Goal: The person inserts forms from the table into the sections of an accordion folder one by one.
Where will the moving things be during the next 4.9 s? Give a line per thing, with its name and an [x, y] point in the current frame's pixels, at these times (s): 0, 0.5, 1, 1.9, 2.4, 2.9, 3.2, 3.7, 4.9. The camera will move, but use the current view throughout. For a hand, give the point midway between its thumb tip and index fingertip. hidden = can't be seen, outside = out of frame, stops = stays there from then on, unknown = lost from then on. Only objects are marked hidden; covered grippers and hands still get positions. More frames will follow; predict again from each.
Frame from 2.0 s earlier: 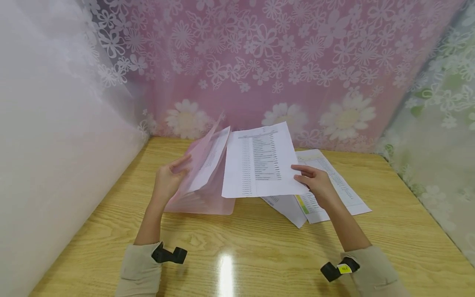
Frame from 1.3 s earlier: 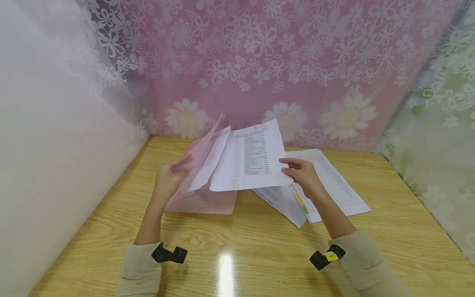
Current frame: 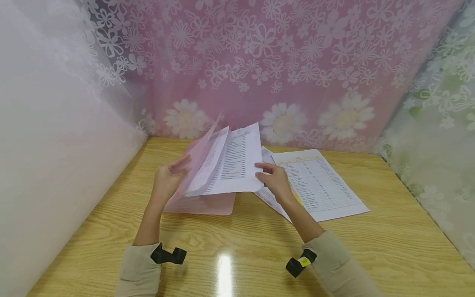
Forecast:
white form with gray-green text columns: [235, 161] [229, 162] [228, 164] [223, 164] [221, 165] [219, 166] [218, 168] [216, 169] hidden
right hand: [260, 169] [249, 171] [244, 172] [238, 168] [233, 170] [229, 171] [226, 172] [224, 173] [280, 164]

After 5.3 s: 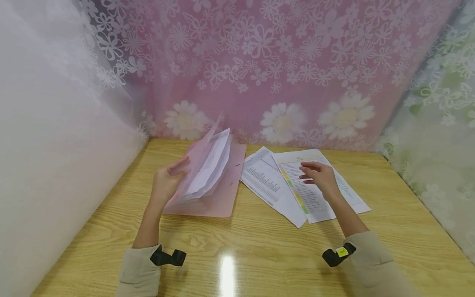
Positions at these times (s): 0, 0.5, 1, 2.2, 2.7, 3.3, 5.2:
right hand: [306, 165] [338, 173] [353, 184] [352, 193] [350, 195] [351, 190] unknown

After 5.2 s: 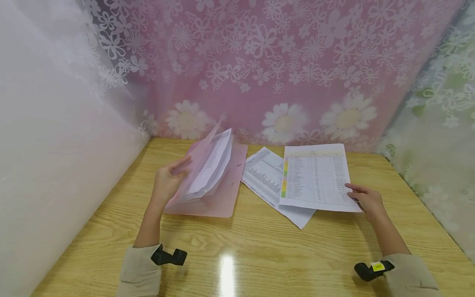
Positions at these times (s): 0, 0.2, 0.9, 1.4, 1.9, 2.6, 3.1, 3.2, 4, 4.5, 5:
form with yellow and green stripe: hidden [315, 175] [306, 171] [297, 168] [287, 165] [276, 163] [270, 163] [268, 164] [256, 168] [249, 171] [242, 171]

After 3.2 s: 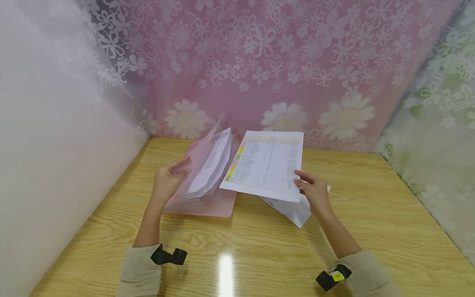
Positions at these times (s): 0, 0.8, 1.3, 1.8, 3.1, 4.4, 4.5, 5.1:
form with yellow and green stripe: [266, 163] [255, 167] [248, 170] [241, 170] [233, 172] [224, 176] [224, 177] [221, 179]
right hand: [299, 175] [289, 178] [281, 179] [274, 178] [252, 175] [236, 177] [235, 177] [229, 179]

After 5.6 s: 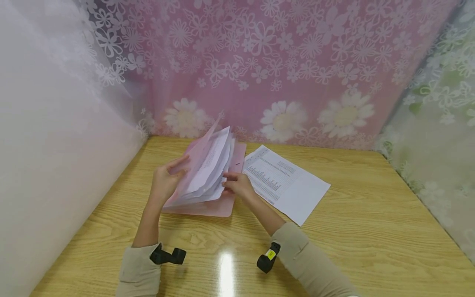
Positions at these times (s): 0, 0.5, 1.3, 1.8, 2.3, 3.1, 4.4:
right hand: [228, 179] [234, 175] [282, 167] [310, 169] [319, 177] [326, 188] [329, 186]

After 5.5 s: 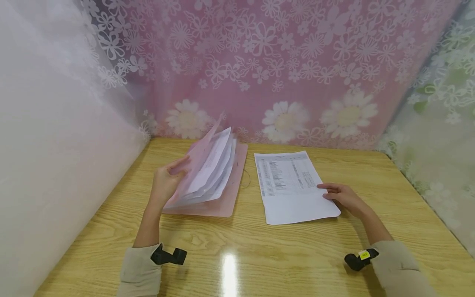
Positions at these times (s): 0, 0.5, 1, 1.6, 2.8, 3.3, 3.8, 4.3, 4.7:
white form with gray table: [292, 186] [295, 183] [296, 177] [285, 172] [268, 171] [267, 170] [267, 168] [260, 172] [253, 172]
right hand: [325, 190] [327, 191] [329, 189] [316, 186] [297, 185] [297, 185] [295, 182] [292, 186] [284, 184]

